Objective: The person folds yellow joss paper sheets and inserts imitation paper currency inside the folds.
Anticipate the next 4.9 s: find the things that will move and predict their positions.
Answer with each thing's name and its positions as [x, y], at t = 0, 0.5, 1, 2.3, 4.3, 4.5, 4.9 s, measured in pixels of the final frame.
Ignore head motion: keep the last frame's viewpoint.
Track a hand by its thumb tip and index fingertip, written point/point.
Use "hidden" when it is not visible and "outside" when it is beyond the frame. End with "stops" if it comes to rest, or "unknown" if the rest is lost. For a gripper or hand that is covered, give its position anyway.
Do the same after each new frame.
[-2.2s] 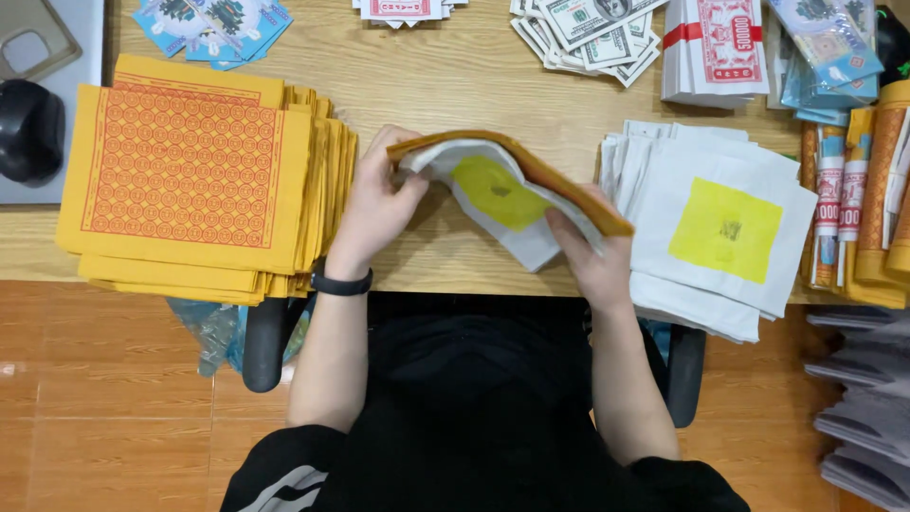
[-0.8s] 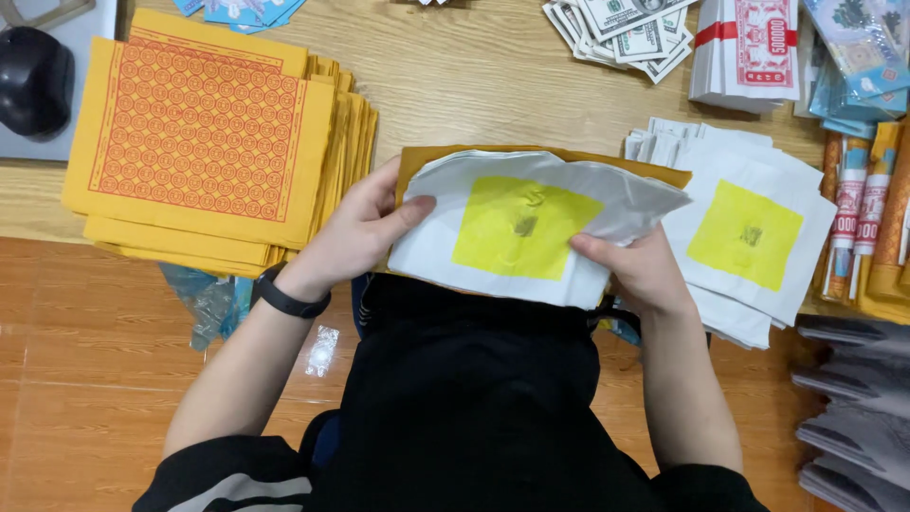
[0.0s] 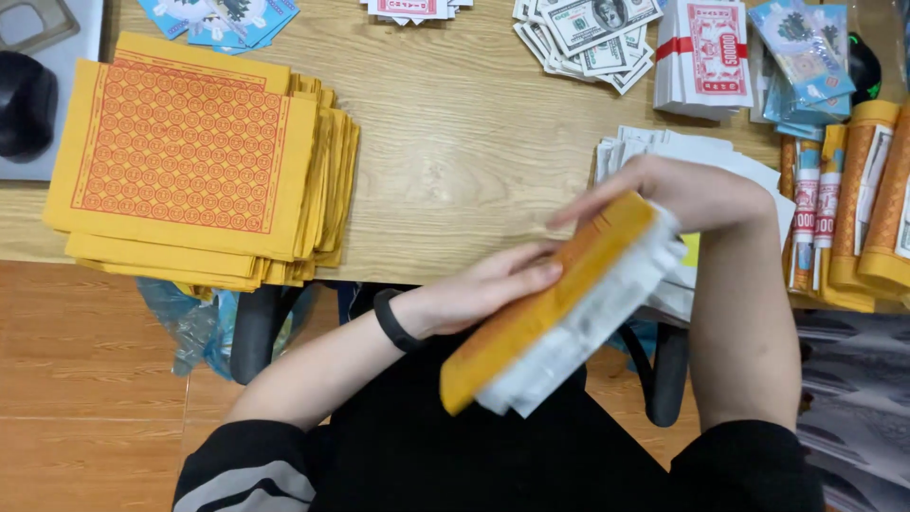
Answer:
yellow joss paper with red pattern: [547, 302] [533, 219] [416, 142] [450, 114] [463, 156] [438, 130] [445, 88]
white joss paper with yellow square: [590, 324] [554, 225] [479, 163] hidden hidden hidden [486, 79]
imitation 100 dollar bill: [604, 14] [604, 14] [604, 14] [475, 128] [494, 167] [462, 146] [453, 116]
blue imitation banknote: hidden hidden hidden hidden hidden outside [482, 32]
left hand: [555, 269]/[578, 258] [538, 206]/[532, 175] [409, 117]/[409, 101] [432, 77]/[436, 70] [458, 144]/[457, 127] [424, 127]/[423, 109] [428, 89]/[433, 55]
right hand: [598, 247]/[556, 225] [553, 155]/[593, 92] [595, 38]/[572, 27] [475, 106]/[480, 96] unknown

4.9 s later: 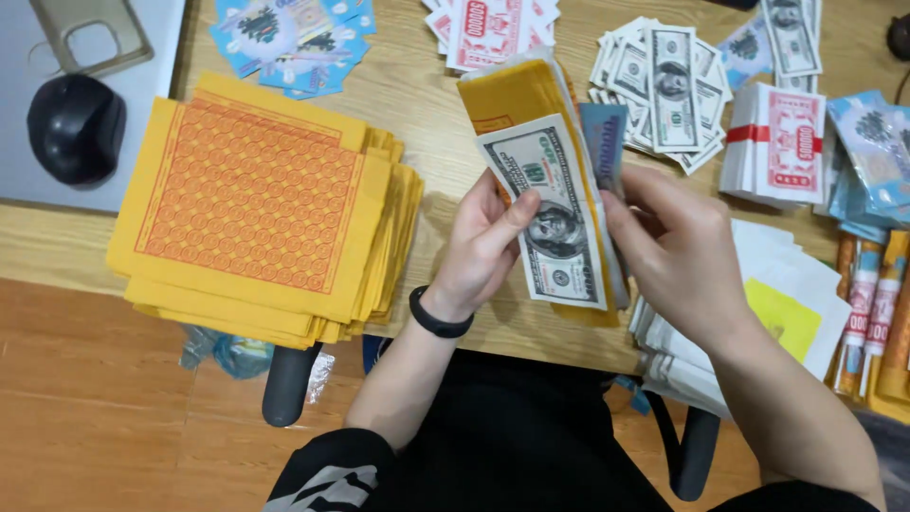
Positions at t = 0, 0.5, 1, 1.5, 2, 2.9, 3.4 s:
yellow joss paper with red pattern: [547, 192] [472, 199] [467, 207] [473, 218] [458, 212] [552, 253] [554, 242]
white joss paper with yellow square: [594, 192] [510, 205] [503, 196] [512, 204] [508, 217] hidden hidden
imitation 100 dollar bill: [546, 213] [471, 214] [468, 222] [475, 225] [457, 212] [555, 243] [555, 239]
blue imitation banknote: [604, 154] [488, 143] [491, 141] [498, 142] hidden hidden hidden
red and white imitation banknote: [488, 23] [488, 23] [488, 23] [484, 9] [478, 22] [591, 272] [603, 258]
left hand: [534, 196]/[536, 153] [459, 198]/[460, 155] [452, 200]/[453, 162] [457, 206]/[460, 167] [435, 191]/[430, 158] [530, 231]/[531, 200] [539, 233]/[528, 191]
right hand: [601, 198]/[595, 184] [554, 82]/[544, 76] [441, 37]/outside [453, 9]/outside [489, 13]/outside [589, 335]/[542, 317] [607, 335]/[590, 294]

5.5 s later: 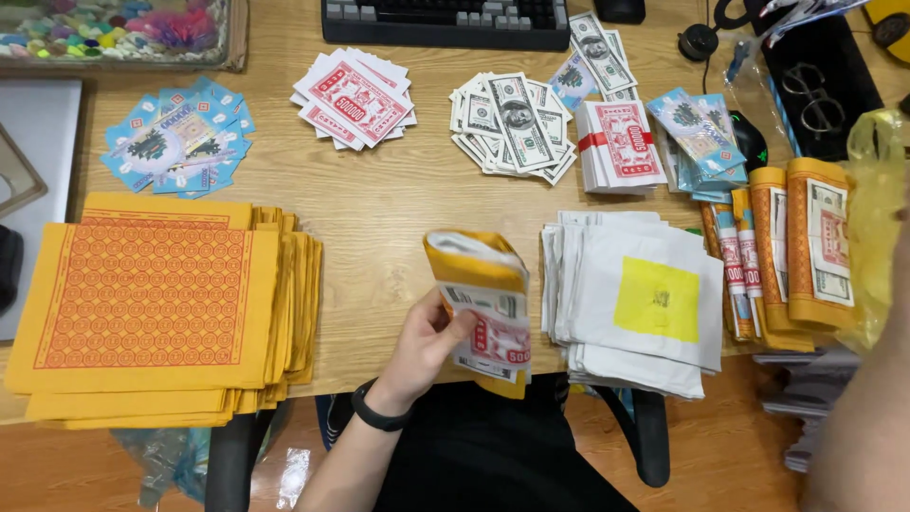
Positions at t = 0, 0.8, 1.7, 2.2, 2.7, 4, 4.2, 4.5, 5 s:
yellow joss paper with red pattern: [483, 306] [527, 377] [501, 313] [455, 257] [443, 276] [520, 243] [522, 244] [523, 240] [523, 237]
white joss paper with yellow square: [476, 253] [529, 356] [501, 290] [444, 242] [420, 264] hidden hidden hidden hidden
imitation 100 dollar bill: [486, 324] hidden hidden hidden hidden [526, 228] stops
red and white imitation banknote: [493, 341] [514, 411] [494, 346] [490, 311] [486, 269] [515, 270] [521, 266] stops
thin yellow rubber band: hidden hidden hidden hidden hidden [509, 265] [514, 265] [522, 262] [527, 259]
left hand: [475, 314]/[481, 289] [508, 383]/[518, 357] [490, 328]/[483, 300] [517, 304]/[486, 299] [481, 335]/[477, 355] [466, 291]/[451, 232] [468, 285]/[451, 227] [473, 283]/[456, 227] [480, 287]/[455, 238]
right hand: [865, 172]/[856, 178] [560, 352]/[556, 370] [508, 338]/[518, 306] [491, 290]/[507, 290] [503, 293]/[497, 282] [539, 262]/[532, 298] [541, 268]/[544, 307] [533, 263]/[536, 295] [554, 256]/[533, 259]

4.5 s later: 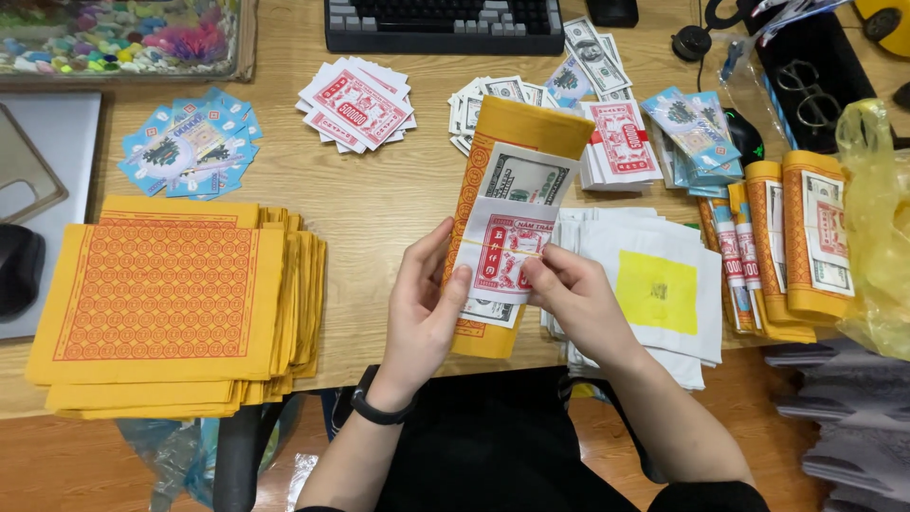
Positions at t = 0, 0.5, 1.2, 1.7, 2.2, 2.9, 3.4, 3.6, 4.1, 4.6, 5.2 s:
yellow joss paper with red pattern: [512, 230] [513, 228] [513, 231] [451, 246] [454, 269] [447, 269] [468, 273] [473, 295] [506, 339] outside [870, 274]
imitation 100 dollar bill: [515, 222] [516, 220] [516, 226] [455, 248] [460, 280] [455, 278] [473, 280] [476, 299] [510, 346] outside hidden
red and white imitation banknote: [512, 252] [513, 250] [512, 257] [472, 270] [485, 290] [482, 290] [492, 291] [493, 313] [521, 367] outside [849, 252]
thin yellow rubber band: [512, 252] [517, 250] [508, 263] [475, 277] [485, 293] [482, 293] [492, 293] [493, 316] [521, 369] hidden hidden
left hand: [465, 273]/[447, 219] [471, 277]/[446, 230] [462, 274]/[444, 236] [437, 268]/[424, 228] [447, 279]/[438, 244] [423, 265]/[421, 233] [395, 243]/[414, 228] [398, 250]/[420, 238] [451, 281]/[470, 273] [454, 292]/[460, 281] [470, 297]/[474, 294]
right hand: [522, 252]/[526, 283] [544, 246]/[524, 251] [526, 270]/[515, 281] [498, 330]/[490, 314] [503, 315]/[500, 301] [516, 339]/[508, 313] [538, 346]/[524, 316] [601, 345]/[512, 311] [560, 379]/[494, 317] outside/[847, 293] [858, 258]/[856, 228]

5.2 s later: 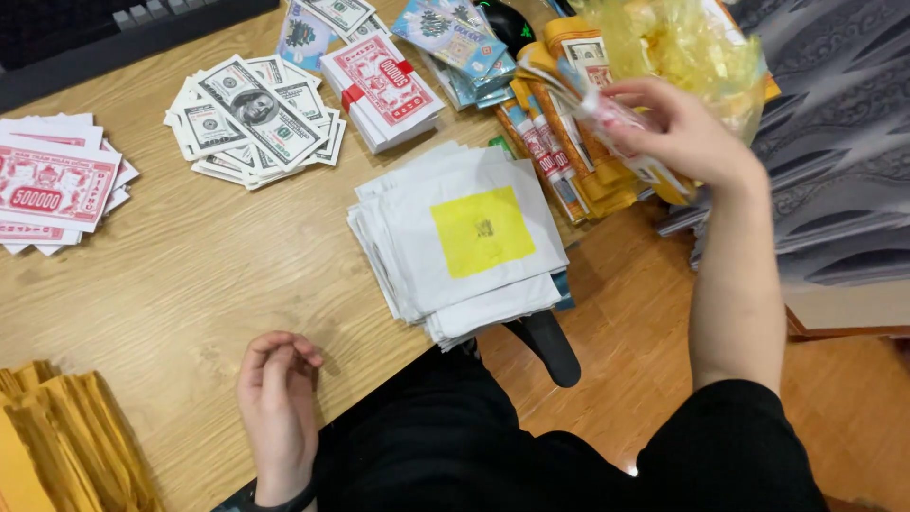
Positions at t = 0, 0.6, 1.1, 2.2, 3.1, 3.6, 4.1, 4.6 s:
yellow joss paper with red pattern: [633, 139] [576, 99] [510, 170] stops
red and white imitation banknote: [614, 119] [593, 88] hidden hidden hidden hidden hidden hidden
yellow joss paper with red pattern: hidden hidden hidden outside [223, 397] [224, 367] [182, 398] [231, 358]
white joss paper with yellow square: [483, 230] [483, 230] [483, 230] [505, 218] [497, 182] [299, 310] [276, 312] [279, 323]
left hand: [288, 347]/[290, 344] [305, 350]/[314, 348] [243, 495]/[264, 471] outside [204, 340]/[215, 319] [182, 328]/[218, 304] [158, 340]/[195, 325] [218, 330]/[220, 302]
right hand: [622, 125]/[612, 92] [568, 103]/[579, 68] [441, 201]/[431, 179] [481, 183]/[456, 154] [501, 132]/[498, 120] [305, 266]/[304, 231] [304, 263]/[309, 232] [285, 268]/[285, 219]

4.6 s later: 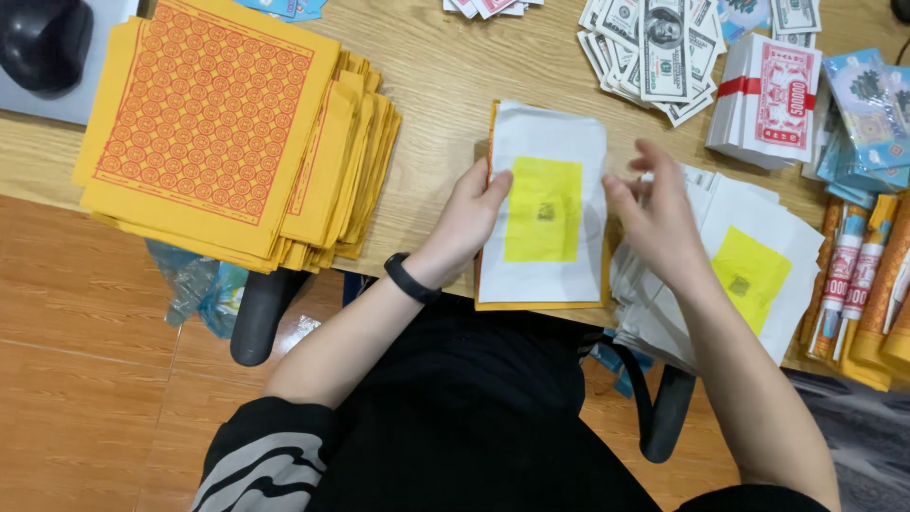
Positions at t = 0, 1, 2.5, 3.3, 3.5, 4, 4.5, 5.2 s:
yellow joss paper with red pattern: [540, 208] [654, 159] [609, 289] [431, 137] [467, 155] [484, 166] [503, 171] [536, 147]
white joss paper with yellow square: [545, 209] [647, 235] [644, 310] [465, 117] [501, 140] [524, 159] [543, 165] hidden
imitation 100 dollar bill: [664, 36] [664, 36] [664, 36] [664, 36] [663, 33] [659, 25] [702, 1] [562, 139]
left hand: [507, 174]/[519, 154] [561, 246]/[576, 216] [599, 270]/[617, 269] [411, 120]/[407, 101] [447, 135]/[451, 121] [471, 156]/[474, 144] [494, 147]/[499, 133] [541, 117]/[548, 101]
right hand: [606, 177]/[638, 141] [734, 254]/[715, 226] [687, 203]/[642, 153] [536, 45]/[527, 36] outside [626, 28]/outside outside [585, 150]/[563, 165]

